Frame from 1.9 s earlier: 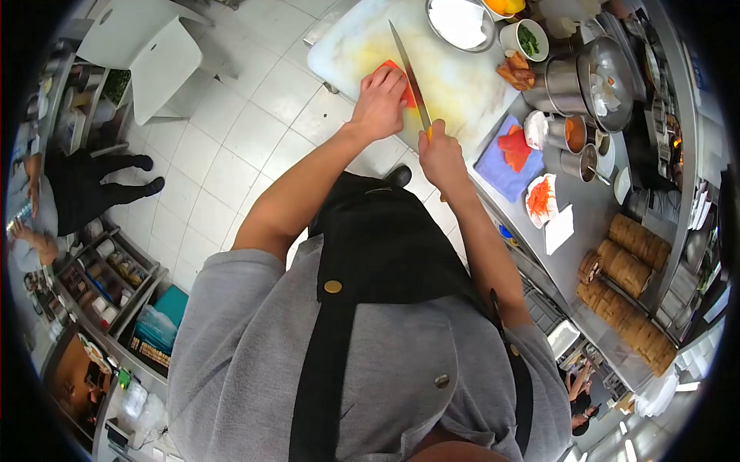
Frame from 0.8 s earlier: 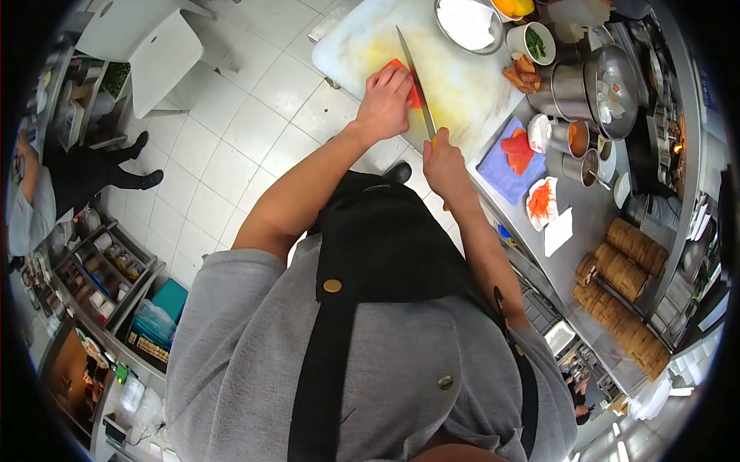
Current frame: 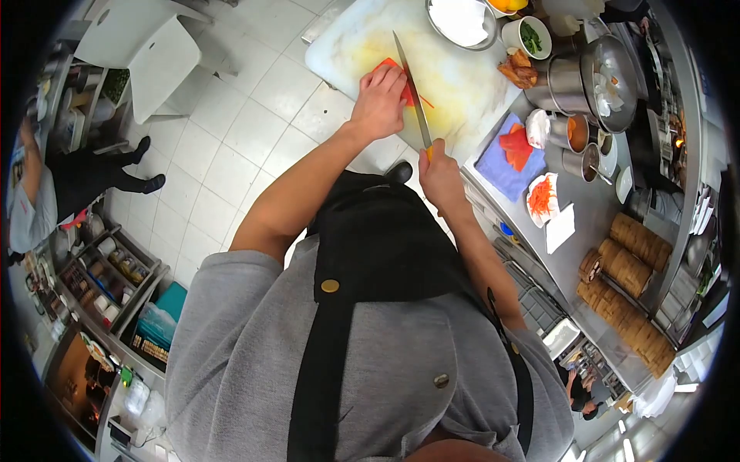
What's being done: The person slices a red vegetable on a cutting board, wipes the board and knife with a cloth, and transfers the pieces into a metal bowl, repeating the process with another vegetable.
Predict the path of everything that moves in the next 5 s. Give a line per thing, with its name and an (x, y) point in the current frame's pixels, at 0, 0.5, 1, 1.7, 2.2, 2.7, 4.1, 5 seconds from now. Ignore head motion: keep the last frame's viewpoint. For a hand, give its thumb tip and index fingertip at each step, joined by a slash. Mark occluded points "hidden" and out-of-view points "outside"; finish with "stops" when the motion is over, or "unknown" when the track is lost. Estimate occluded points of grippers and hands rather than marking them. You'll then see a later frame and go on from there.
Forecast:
long knife with yellow handle: (421, 115) (417, 106) (420, 123) (443, 114) (440, 126) (422, 99) (415, 89) (421, 105)
red pepper piece: (404, 83) (403, 83) (403, 83) (401, 92) (400, 97) stops
right hand: (421, 149)/(434, 148) (419, 140)/(431, 139) (422, 159)/(434, 158) (447, 150)/(458, 149) (441, 159)/(453, 158) (427, 131)/(439, 126) (424, 119)/(436, 112) (429, 139)/(441, 132)

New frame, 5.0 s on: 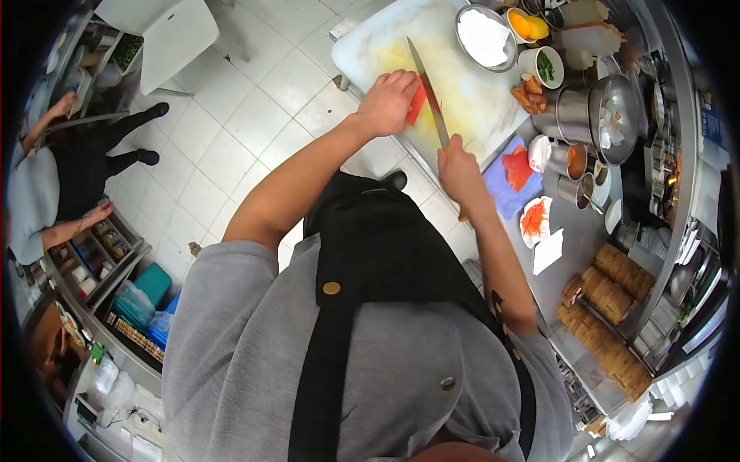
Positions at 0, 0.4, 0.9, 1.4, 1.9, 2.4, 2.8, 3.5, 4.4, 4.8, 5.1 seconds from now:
long knife with yellow handle: (437, 115) (435, 114) (428, 98) (434, 109) (431, 117) (428, 106) (426, 101) (425, 104) (438, 127) (434, 135) (434, 137)
right hand: (440, 149)/(452, 144) (435, 146)/(447, 142) (431, 131)/(444, 125) (438, 140)/(450, 134) (433, 149)/(445, 145) (429, 137)/(442, 132) (431, 134)/(443, 129) (427, 132)/(439, 126) (441, 160)/(453, 157) (435, 169)/(448, 166) (437, 174)/(448, 173)

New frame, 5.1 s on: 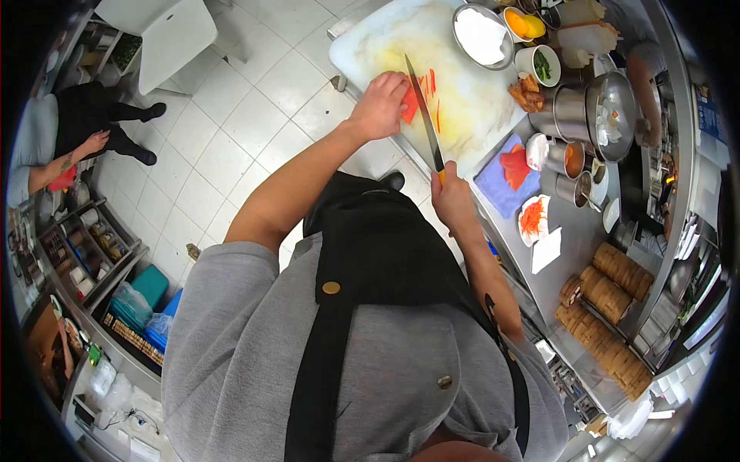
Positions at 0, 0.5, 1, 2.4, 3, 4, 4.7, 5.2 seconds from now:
long knife with yellow handle: (431, 135) (447, 136) (429, 126) (426, 118) (420, 111) (425, 131) (424, 124) (421, 104)
bunch of red pepper strips: (430, 88) (436, 102) (438, 92) stops
left hand: (404, 104)/(409, 80) (404, 106)/(409, 91) (407, 108)/(412, 99) (410, 107)/(413, 95) (408, 110)/(409, 92) (407, 111)/(417, 99) stops
right hand: (434, 172)/(446, 170) (443, 168)/(453, 168) (427, 156)/(440, 153) (427, 149)/(441, 143) (417, 144)/(430, 139) (423, 165)/(436, 164) (423, 157)/(436, 155) (419, 133)/(432, 130)

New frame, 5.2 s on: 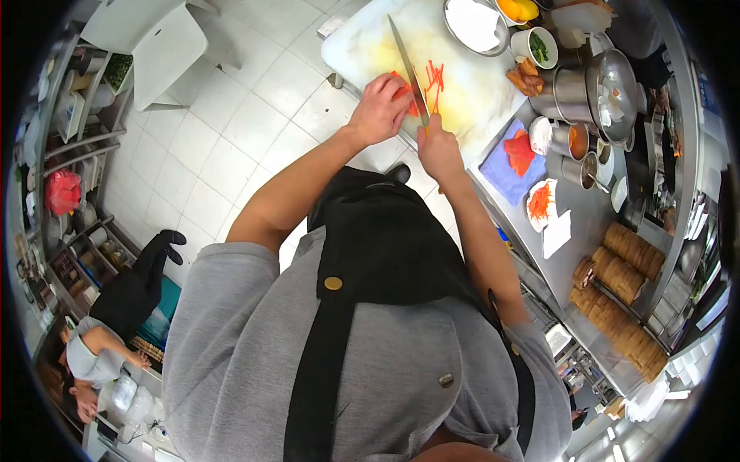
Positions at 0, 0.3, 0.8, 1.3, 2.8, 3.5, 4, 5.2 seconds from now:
long knife with yellow handle: (419, 97) (425, 117) (422, 117) (451, 103) (476, 149) (446, 128) (429, 112) (417, 98)
left hand: (402, 105)/(413, 93) (404, 105)/(412, 93) (405, 103)/(412, 91) (421, 103)/(431, 83) (430, 72)/(443, 53) (399, 96)/(406, 84) (396, 93)/(402, 76) (397, 95)/(404, 76)
right hand: (419, 127)/(432, 122) (425, 151)/(437, 150) (421, 151)/(433, 147) (460, 131)/(473, 124) (482, 191)/(492, 190) (449, 166)/(461, 158) (437, 145)/(450, 141) (423, 131)/(435, 126)

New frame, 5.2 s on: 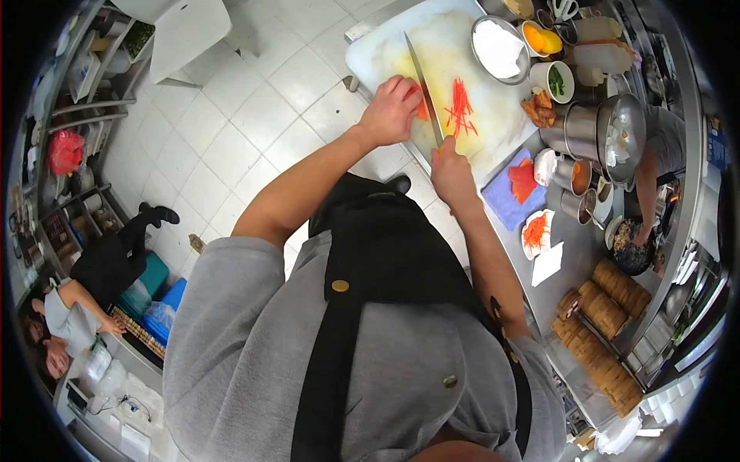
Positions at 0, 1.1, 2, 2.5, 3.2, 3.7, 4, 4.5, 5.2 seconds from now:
long knife with yellow handle: (432, 115) (444, 125) (446, 143) (443, 152) (448, 156) (457, 167) (441, 160) (442, 158) (438, 153)
right hand: (434, 148)/(446, 146) (443, 167)/(456, 165) (442, 182)/(454, 180) (444, 187)/(456, 185) (446, 191)/(458, 189) (455, 201)/(466, 199) (441, 194)/(453, 193) (443, 195)/(454, 193) (436, 184)/(448, 181)

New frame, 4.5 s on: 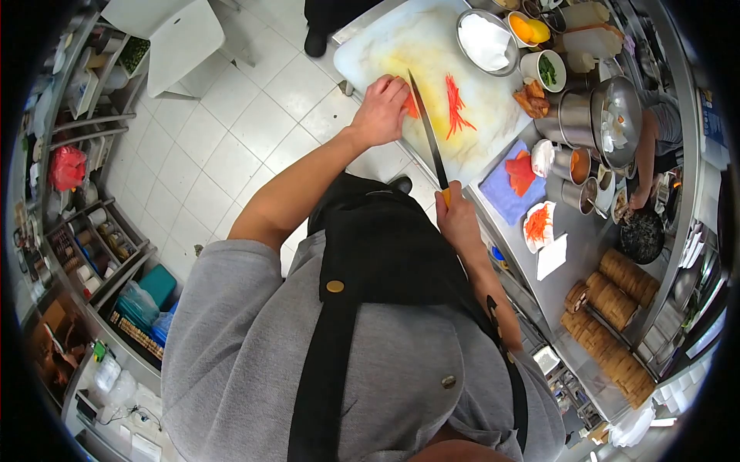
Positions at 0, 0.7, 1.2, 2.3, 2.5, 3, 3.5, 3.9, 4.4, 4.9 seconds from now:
red pepper piece: (412, 106) (411, 107) (424, 117) stops
left hand: (405, 109)/(410, 84) (403, 107)/(409, 83) (417, 117)/(425, 96) (420, 118)/(423, 95) (418, 117)/(422, 95) (413, 115)/(421, 94) stops
right hand: (439, 191)/(450, 189) (432, 181)/(443, 177) (440, 176)/(453, 172) (440, 173)/(453, 169) (431, 175)/(444, 170) (436, 183)/(449, 176) (438, 179)/(451, 178) (431, 191)/(443, 189) (431, 187)/(444, 184) (429, 186)/(441, 182)

